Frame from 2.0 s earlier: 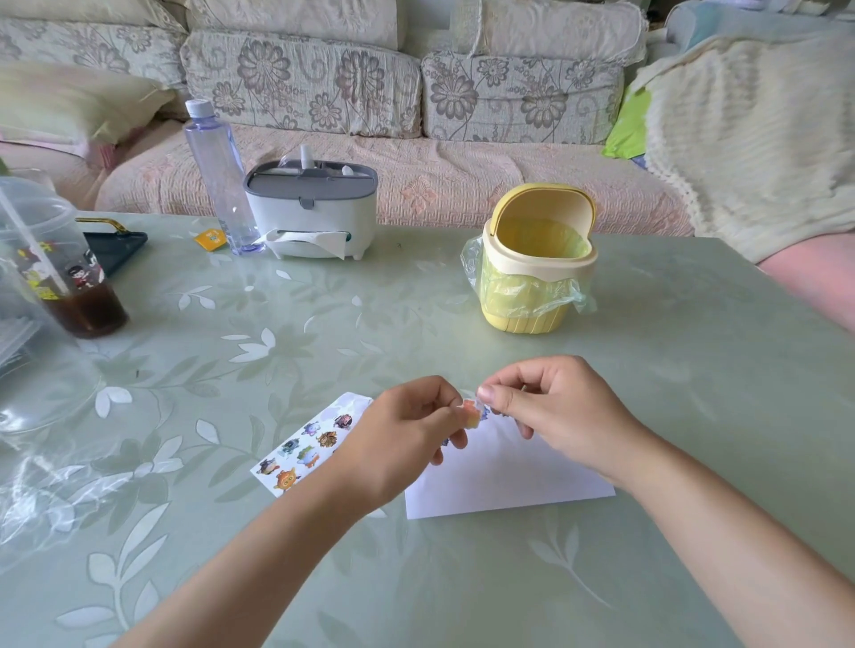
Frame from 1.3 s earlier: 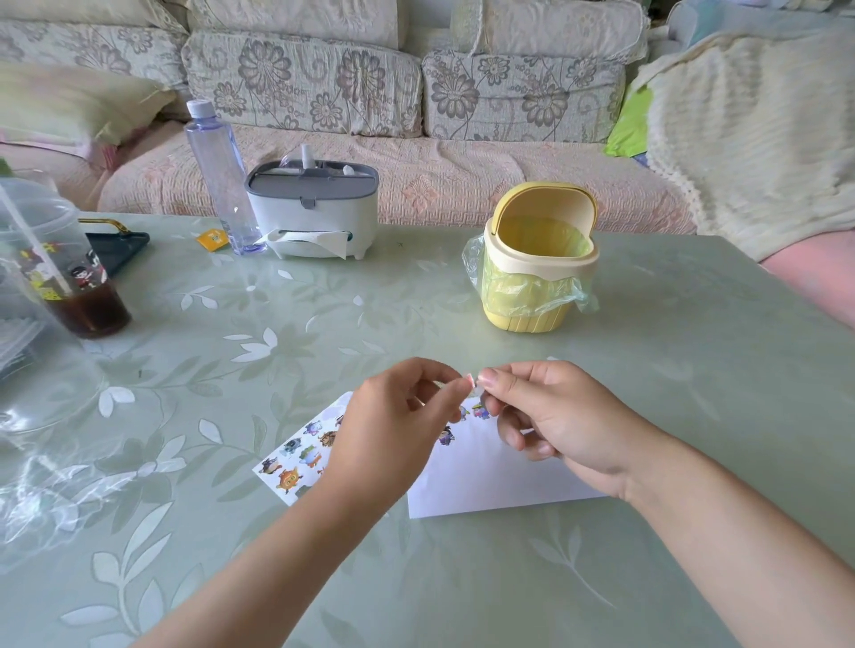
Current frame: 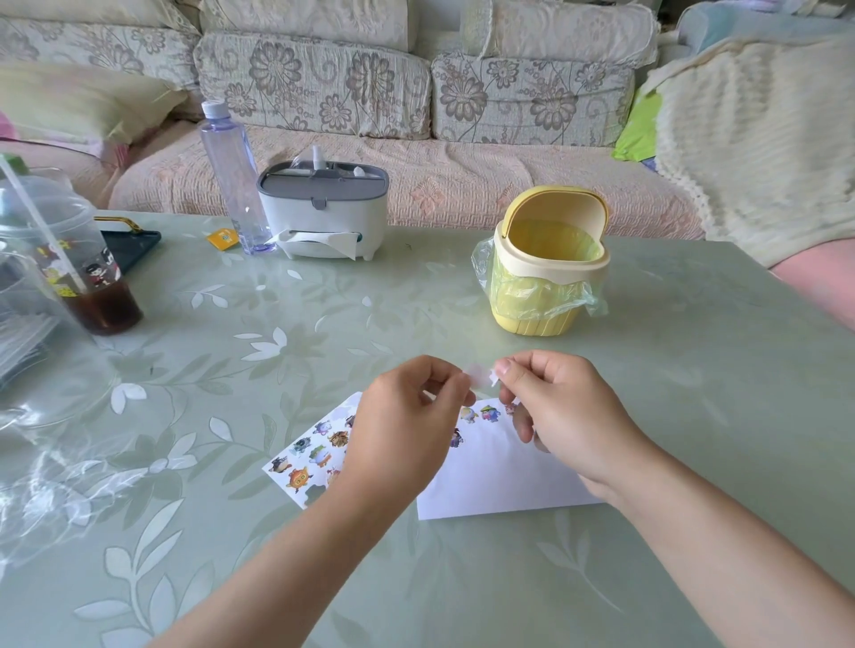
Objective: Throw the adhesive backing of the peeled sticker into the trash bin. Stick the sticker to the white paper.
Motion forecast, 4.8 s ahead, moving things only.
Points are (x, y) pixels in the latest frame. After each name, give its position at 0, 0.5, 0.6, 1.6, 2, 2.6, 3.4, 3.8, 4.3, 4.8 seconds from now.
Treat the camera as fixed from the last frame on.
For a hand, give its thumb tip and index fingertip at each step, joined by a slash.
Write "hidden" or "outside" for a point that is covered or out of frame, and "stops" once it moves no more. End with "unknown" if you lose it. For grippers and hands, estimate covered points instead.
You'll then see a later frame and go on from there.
orange cartoon sticker: (477, 377) (470, 355) (474, 352) (453, 362) (459, 369) (482, 400) (473, 434) hidden hidden hidden
small white sticker backing: (496, 377) (554, 251) hidden hidden hidden hidden hidden hidden hidden hidden
left hand: (460, 375)/(468, 390) (460, 351)/(465, 367) (467, 346)/(470, 365) (444, 372)/(451, 387) (444, 357)/(456, 381) (462, 400)/(469, 414) (463, 451)/(458, 401) (452, 458)/(470, 433) (464, 470)/(469, 443) (474, 472)/(474, 433)
right hand: (503, 363)/(501, 389) (558, 252)/(553, 254) (560, 235)/(562, 237) (465, 403)/(465, 380) (469, 370)/(475, 377) (487, 394)/(492, 409) (478, 430)/(482, 446) (488, 451)/(476, 443) (492, 469)/(484, 450) (487, 471)/(478, 436)

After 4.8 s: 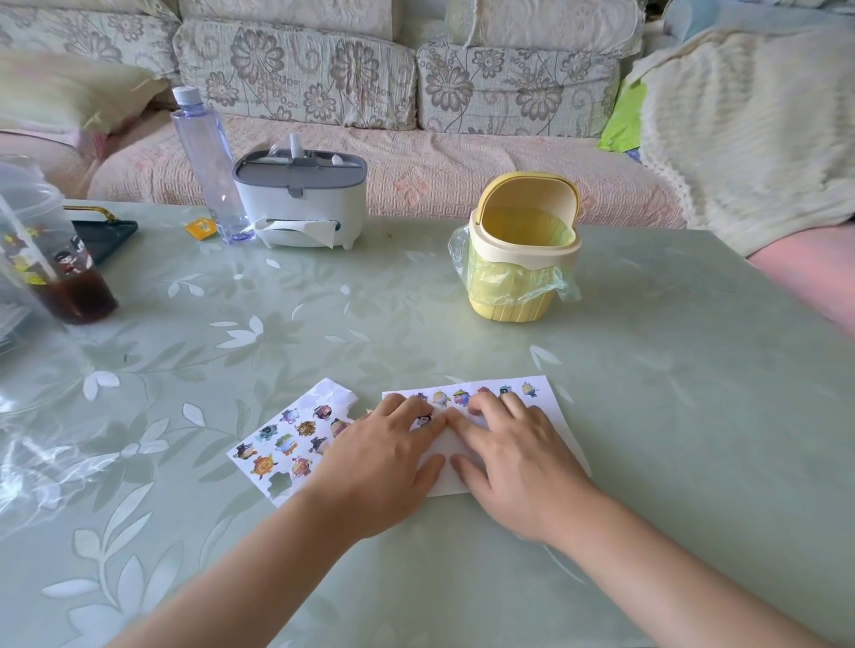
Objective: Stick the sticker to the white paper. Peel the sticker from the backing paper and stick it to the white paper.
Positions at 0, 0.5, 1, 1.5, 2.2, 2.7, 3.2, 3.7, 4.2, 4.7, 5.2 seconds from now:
cartoon sticker sheet: (294, 441) (294, 441) (294, 441) (294, 441) (284, 414) (361, 381) (377, 374) (375, 390) (389, 391) (385, 395) (349, 336)
left hand: (442, 451)/(446, 416) (445, 445)/(458, 419) (446, 438)/(454, 422) (336, 423)/(337, 388) (312, 434)/(311, 369) (353, 381)/(363, 364) (372, 370)/(371, 379) (364, 362)/(377, 382) (377, 362)/(389, 378) (374, 363)/(389, 366) (380, 351)/(390, 357)
right hand: (456, 451)/(450, 418) (462, 454)/(457, 430) (463, 451)/(456, 434) (383, 420)/(372, 389) (342, 412)/(316, 381) (393, 364)/(390, 278) (391, 345)/(383, 335) (375, 354)/(380, 361) (393, 356)/(392, 363) (390, 355)/(391, 359) (392, 343)/(387, 349)

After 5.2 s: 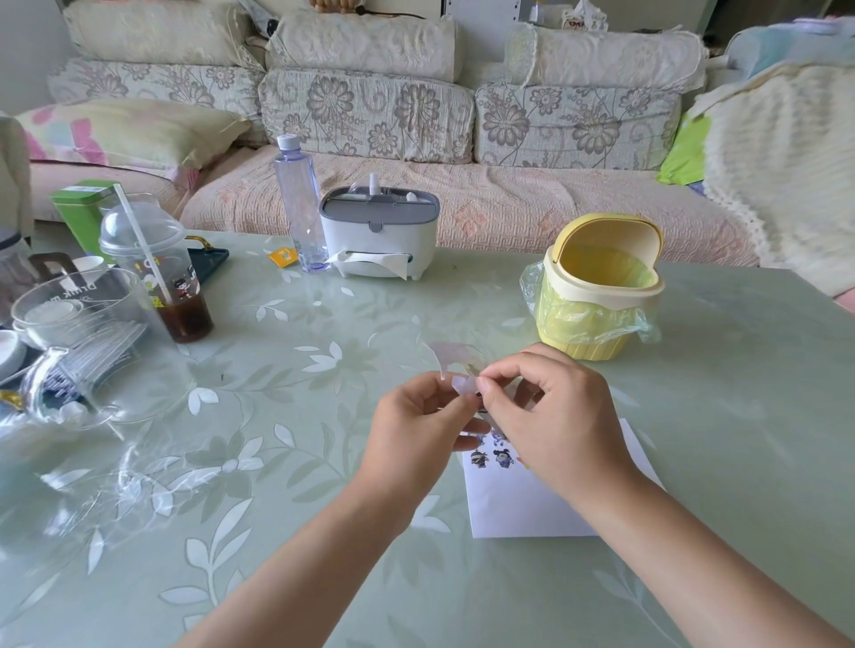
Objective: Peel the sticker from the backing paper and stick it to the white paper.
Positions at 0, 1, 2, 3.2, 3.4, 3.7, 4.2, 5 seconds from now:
cartoon sticker sheet: (464, 377) (478, 401) (488, 433) (498, 471) (506, 475) (490, 464) (480, 464) (488, 414)
left hand: (475, 389)/(483, 394) (455, 375)/(471, 394) (475, 410)/(477, 394) (482, 444)/(489, 423) (495, 442)/(497, 424) (474, 433)/(481, 419) (467, 427)/(479, 414) (434, 353)/(433, 377)
right hand: (487, 381)/(484, 387) (485, 374)/(480, 335) (502, 387)/(508, 343) (487, 402)/(490, 416) (497, 393)/(506, 414) (495, 398)/(495, 414) (476, 401)/(480, 400) (509, 379)/(500, 388)

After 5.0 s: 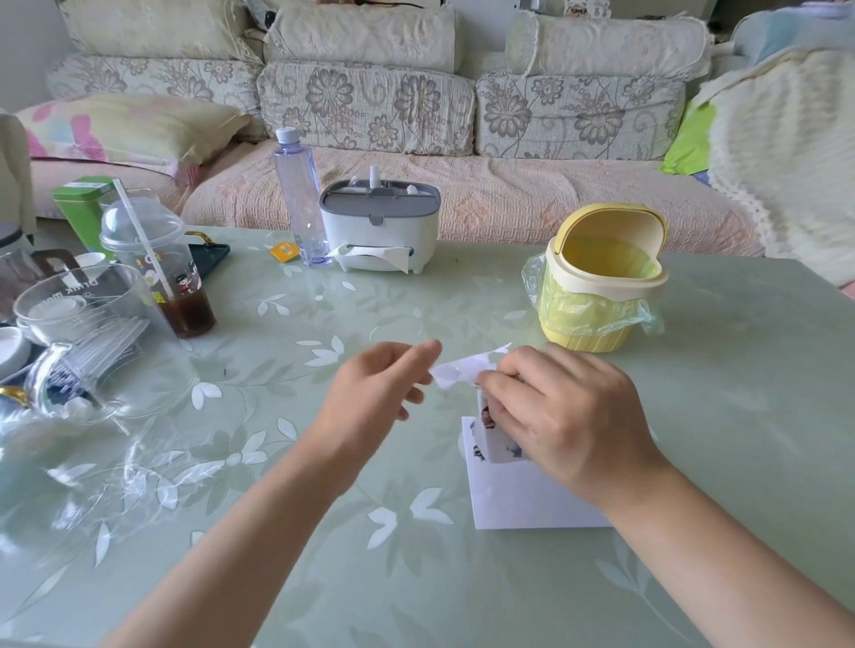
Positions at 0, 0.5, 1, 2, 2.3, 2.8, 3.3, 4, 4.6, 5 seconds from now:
cartoon sticker sheet: (489, 405) (468, 422) (466, 435) (456, 438) stops
purple cartoon sticker: hidden hidden (493, 387) (483, 391) (479, 385) (507, 392) (556, 400) (568, 397) (561, 396) (567, 405)
left hand: (435, 345)/(434, 370) (474, 403)/(469, 378) (453, 420)/(463, 389) (470, 390)/(477, 392) (474, 389)/(475, 383) (505, 392)/(497, 381) (544, 403)/(561, 422) (557, 393)/(565, 410) (545, 395)/(549, 411) (552, 405)/(554, 421)
right hand: (510, 371)/(502, 379) (493, 376)/(496, 390) (491, 391)/(494, 399) (498, 390)/(473, 372) (506, 377)/(490, 377) (521, 389)/(521, 404) (568, 398)/(576, 411) (571, 391)/(573, 393) (566, 389)/(560, 405) (573, 406)/(575, 425)

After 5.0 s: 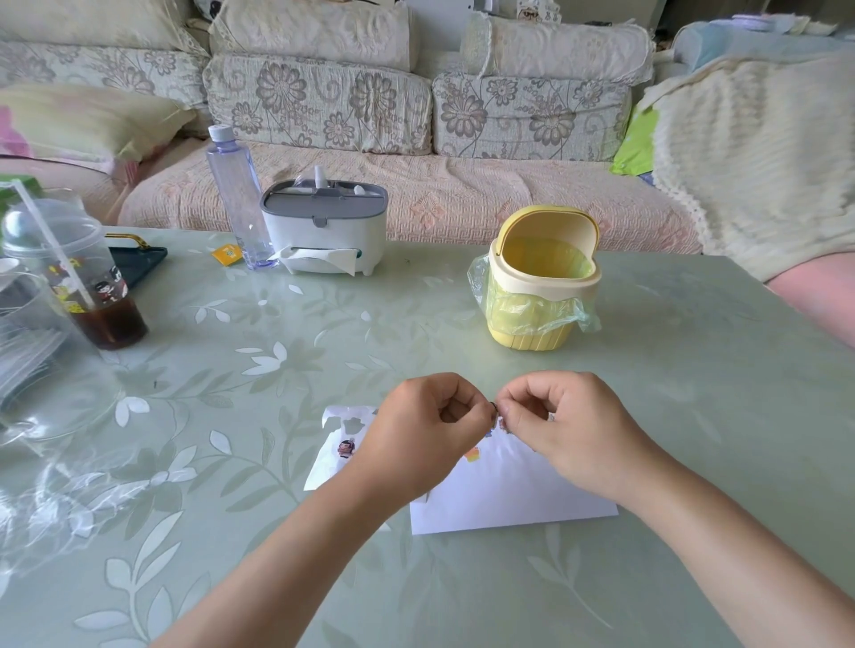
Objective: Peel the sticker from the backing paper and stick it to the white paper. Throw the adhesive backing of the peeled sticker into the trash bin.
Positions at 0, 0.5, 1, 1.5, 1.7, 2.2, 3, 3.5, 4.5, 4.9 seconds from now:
purple cartoon sticker: (496, 408) (488, 399) (484, 390) (472, 391) (476, 391) (482, 389) (505, 377) (506, 377) (466, 386) (476, 389)
small white sticker backing: hidden hidden hidden hidden hidden hidden (508, 378) (525, 367) hidden hidden
left hand: (482, 408)/(483, 424) (476, 394)/(474, 396) (475, 392)/(483, 400) (467, 395)/(472, 409) (470, 392)/(477, 408) (473, 384)/(476, 396) (502, 374)/(508, 395) (493, 371)/(495, 386) (453, 391)/(458, 405) (469, 364)/(475, 398)
right hand: (503, 407)/(503, 427) (501, 388)/(497, 413) (494, 387)/(487, 401) (485, 392)/(476, 408) (488, 390)/(480, 403) (490, 390)/(483, 396) (514, 373)/(510, 386) (545, 359)/(538, 370) (474, 427)/(476, 400) (479, 392)/(490, 403)

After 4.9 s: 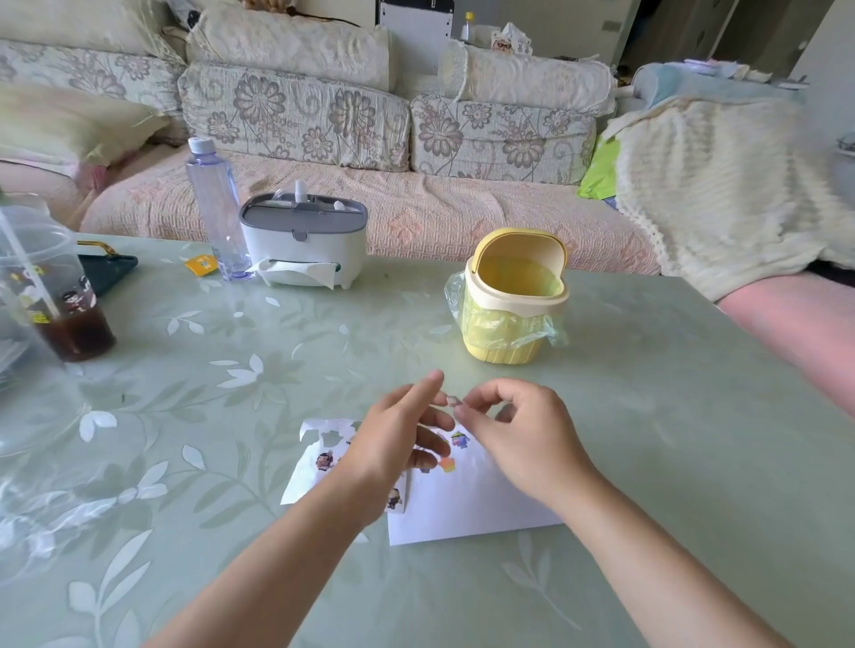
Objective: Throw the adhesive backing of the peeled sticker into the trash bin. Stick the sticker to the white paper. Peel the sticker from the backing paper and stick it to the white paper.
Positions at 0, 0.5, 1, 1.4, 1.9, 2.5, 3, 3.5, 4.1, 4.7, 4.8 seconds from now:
cartoon sticker sheet: (322, 460) (322, 460) (322, 460) (322, 460) (322, 460) (322, 460) (322, 460) (322, 460) (322, 460) (322, 460) (334, 475)
purple cartoon sticker: (453, 401) (467, 407) (485, 449) (470, 464) (469, 464) hidden hidden (472, 462) (472, 462) hidden hidden
left hand: (447, 377)/(452, 409) (465, 408)/(456, 428) (454, 459)/(450, 430) (460, 478)/(455, 442) (458, 478)/(465, 446) (453, 484)/(467, 460) (467, 500)/(459, 477) (479, 504)/(467, 464) (486, 488)/(471, 459) (366, 447)/(369, 403) (348, 500)/(345, 420)
right hand: (456, 403)/(466, 414) (479, 401)/(478, 399) (483, 442)/(502, 463) (468, 452)/(497, 466) (464, 447)/(488, 442) (491, 483)/(481, 481) (496, 487)/(475, 468) (499, 497)/(483, 469) (504, 483)/(487, 481) (408, 461)/(399, 436) (373, 485)/(372, 437)

